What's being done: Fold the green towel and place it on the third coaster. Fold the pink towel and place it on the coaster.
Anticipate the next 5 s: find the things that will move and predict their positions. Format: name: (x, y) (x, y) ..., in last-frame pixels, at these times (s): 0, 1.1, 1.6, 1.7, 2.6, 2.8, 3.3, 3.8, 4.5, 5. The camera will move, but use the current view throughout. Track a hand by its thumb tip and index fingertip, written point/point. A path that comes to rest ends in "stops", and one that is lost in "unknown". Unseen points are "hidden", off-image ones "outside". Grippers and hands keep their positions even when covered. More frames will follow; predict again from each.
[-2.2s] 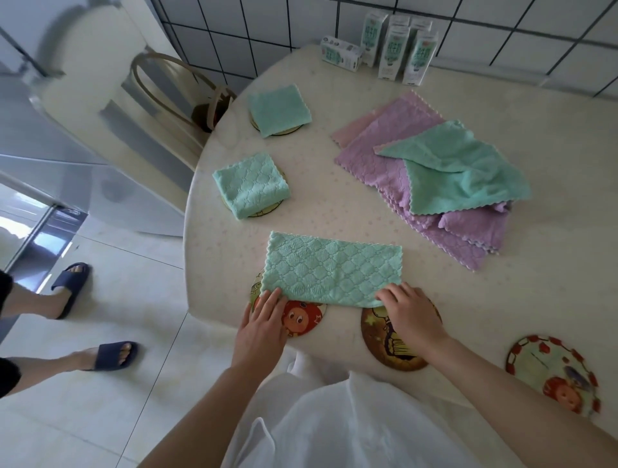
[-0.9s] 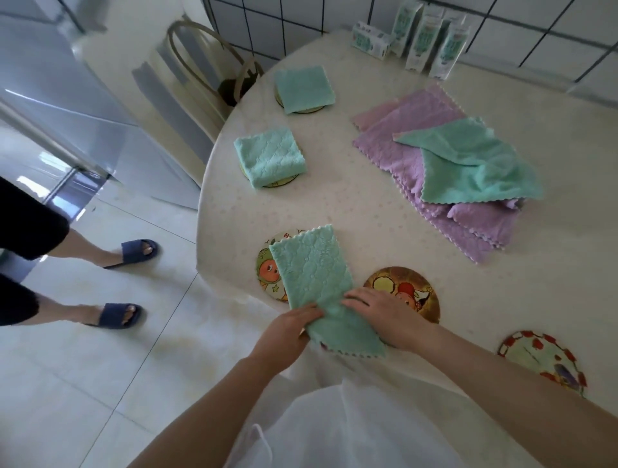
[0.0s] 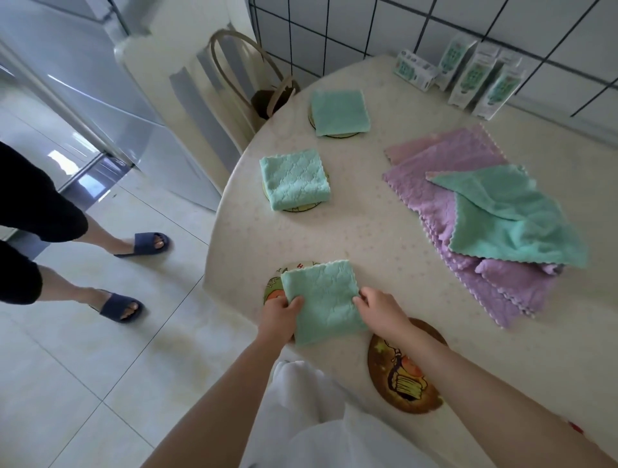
green towel: (323, 301) (323, 298) (300, 302) (300, 304) (295, 294) stops
pink towel with green reverse side: (507, 217) (507, 217) (507, 217) (507, 217) (507, 217) (507, 217) (513, 211) (519, 200) (578, 129) (500, 257)
left hand: (301, 297)/(303, 309) (310, 297)/(303, 296) (277, 317)/(274, 313) (275, 317)/(271, 314) (332, 266)/(342, 254) (397, 261)/(406, 251) (473, 260)/(486, 241) (482, 223)/(477, 225) (559, 72)/(548, 79) (418, 264)/(431, 256)
right hand: (355, 296)/(362, 310) (343, 306)/(352, 312) (332, 302)/(338, 298) (331, 305)/(340, 304) (444, 307)/(443, 302) (507, 294)/(505, 288) (579, 277)/(570, 255) (600, 229)/(590, 226) outside (578, 325)/(581, 313)

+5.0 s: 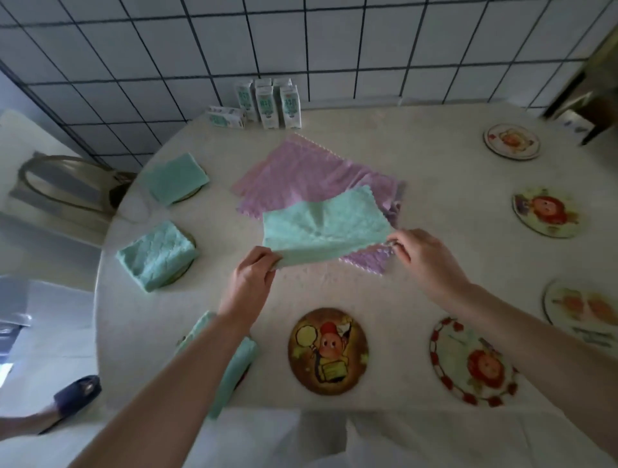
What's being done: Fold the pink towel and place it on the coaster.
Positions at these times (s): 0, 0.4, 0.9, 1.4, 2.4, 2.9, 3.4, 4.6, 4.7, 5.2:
pink towel with green reverse side: (326, 230) (331, 314) (335, 348) (335, 327) (335, 316) (336, 309) (336, 315) (331, 333) (329, 334) (330, 364)
left hand: (272, 271)/(278, 259) (274, 375)/(284, 356) (271, 416)/(281, 403) (269, 315)/(267, 313) (268, 287)/(265, 298) (315, 333)/(319, 321) (304, 380)/(297, 348) (358, 387)/(355, 364) (351, 397)/(355, 371) (326, 414)/(337, 387)
right hand: (398, 248)/(393, 239) (428, 369)/(408, 355) (421, 413)/(411, 407) (411, 310)/(408, 307) (397, 283)/(401, 288) (385, 321)/(381, 307) (416, 370)/(391, 344) (374, 392)/(369, 390) (375, 386)/(371, 385) (393, 370)/(360, 364)

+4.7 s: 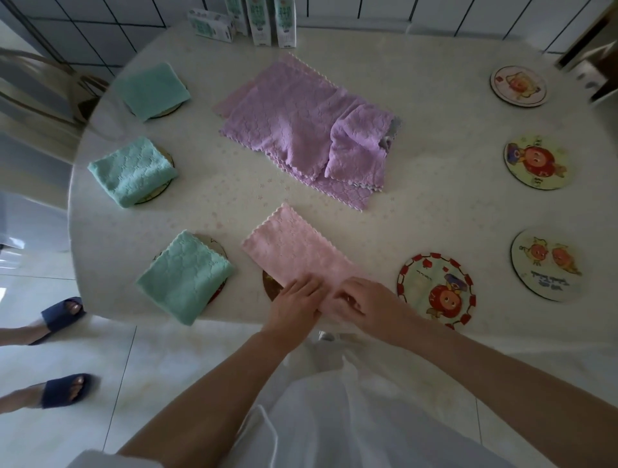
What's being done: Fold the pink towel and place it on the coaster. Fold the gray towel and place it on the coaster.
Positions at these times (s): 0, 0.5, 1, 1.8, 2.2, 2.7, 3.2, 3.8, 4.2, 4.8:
pink towel with green reverse side: (302, 255) (301, 283) (290, 260) (287, 257) (283, 249) (289, 256) (291, 254) (301, 272) (300, 277) (301, 279)
left hand: (318, 313)/(325, 292) (293, 325)/(305, 303) (277, 273)/(282, 282) (256, 258)/(263, 280) (283, 277)/(281, 263) (264, 273)/(255, 264) (268, 262)/(265, 258) (274, 282)/(273, 282) (269, 284)/(260, 281) (293, 208)/(294, 199)
right hand: (340, 300)/(336, 300) (360, 291)/(330, 286) (324, 262)/(331, 269) (309, 234)/(324, 246) (295, 262)/(308, 238) (314, 256)/(326, 252) (314, 255)/(319, 257) (334, 268)/(336, 263) (337, 278)/(344, 275) (384, 202)/(380, 198)

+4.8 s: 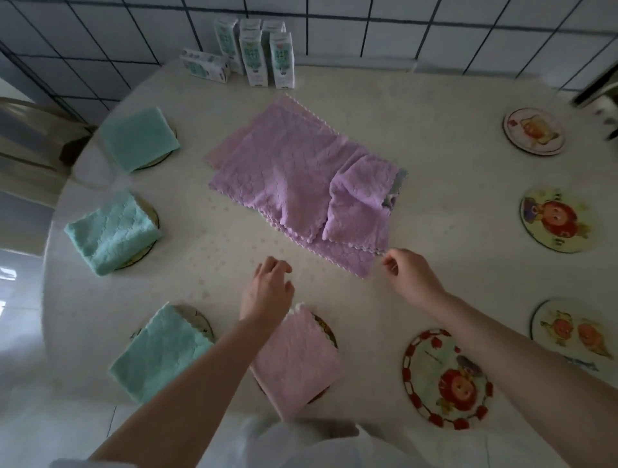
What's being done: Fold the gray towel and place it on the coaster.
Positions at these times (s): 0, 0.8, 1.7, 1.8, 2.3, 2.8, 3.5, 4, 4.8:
gray towel with purple reverse side: (362, 203) (362, 196) (381, 183) (398, 183) (471, 213) (513, 157) (478, 291) (486, 322) (460, 299)
left hand: (287, 280)/(288, 268) (347, 239)/(343, 228) (307, 197)/(314, 195) (311, 189)/(321, 188) (365, 191)/(382, 176) (465, 117)/(467, 116) (424, 346)/(428, 341) (424, 357)/(428, 360) (397, 266)/(397, 270)
right hand: (388, 271)/(384, 265) (379, 227)/(376, 226) (457, 140)/(457, 142) (482, 145)/(480, 147) outside/(617, 195) outside (579, 347)/(577, 348) (584, 365)/(583, 370) (539, 273)/(535, 270)

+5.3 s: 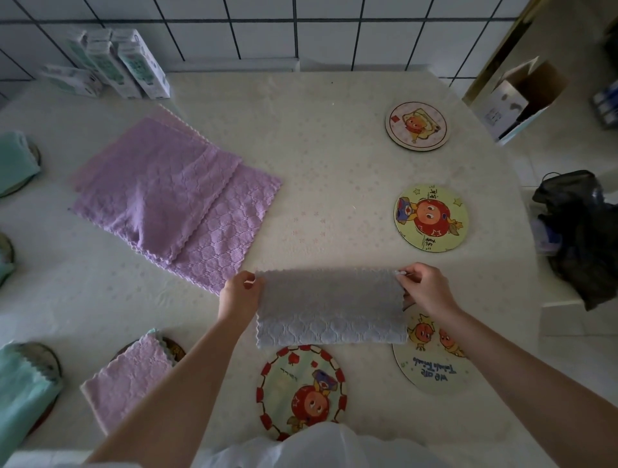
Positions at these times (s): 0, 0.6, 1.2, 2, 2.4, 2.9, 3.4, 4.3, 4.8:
gray towel with purple reverse side: (330, 307) (331, 308) (331, 310) (330, 312) (331, 313) (334, 313) (322, 344) (318, 349) (310, 334)
left hand: (259, 276)/(259, 280) (264, 297)/(258, 301) (262, 295)/(257, 299) (304, 388)/(307, 349) (282, 384)/(277, 342) (285, 367)/(276, 331) (334, 406)/(335, 380) (306, 391)/(311, 391) (286, 337)/(294, 346)
right hand: (397, 275)/(400, 275) (405, 277)/(407, 286) (398, 275)/(403, 278) (407, 363)/(370, 332) (402, 365)/(387, 339) (407, 365)/(392, 351) (348, 419)/(344, 408) (361, 413)/(344, 368) (330, 318)/(354, 329)

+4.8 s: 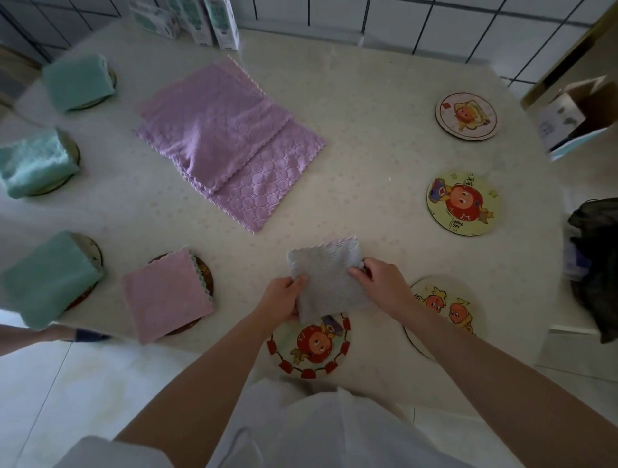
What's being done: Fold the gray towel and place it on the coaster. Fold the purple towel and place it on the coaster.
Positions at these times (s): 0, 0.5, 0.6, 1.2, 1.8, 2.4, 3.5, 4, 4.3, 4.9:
gray towel with purple reverse side: (327, 279) (329, 280) (329, 280) (326, 280) (334, 274) (320, 299) (314, 323) stops
purple towel: (212, 127) (212, 127) (212, 127) (212, 127) (212, 127) (212, 127) (212, 127) (211, 120) (214, 121) (204, 109)
left hand: (306, 275)/(310, 288) (311, 270)/(306, 286) (305, 264)/(300, 280) (296, 262)/(289, 278) (305, 243)/(310, 255) (276, 286)/(282, 286) (244, 286)/(244, 280) (210, 203)/(217, 192) (211, 201)/(210, 187) (180, 126)/(185, 134)
right hand: (349, 268)/(369, 282) (352, 252)/(362, 264) (353, 249)/(361, 257) (342, 267)/(364, 269) (350, 283)/(366, 293) (348, 304)/(348, 306) (352, 287)/(350, 282) (282, 182)/(276, 175) (267, 164)/(254, 150) (262, 125)/(255, 123)

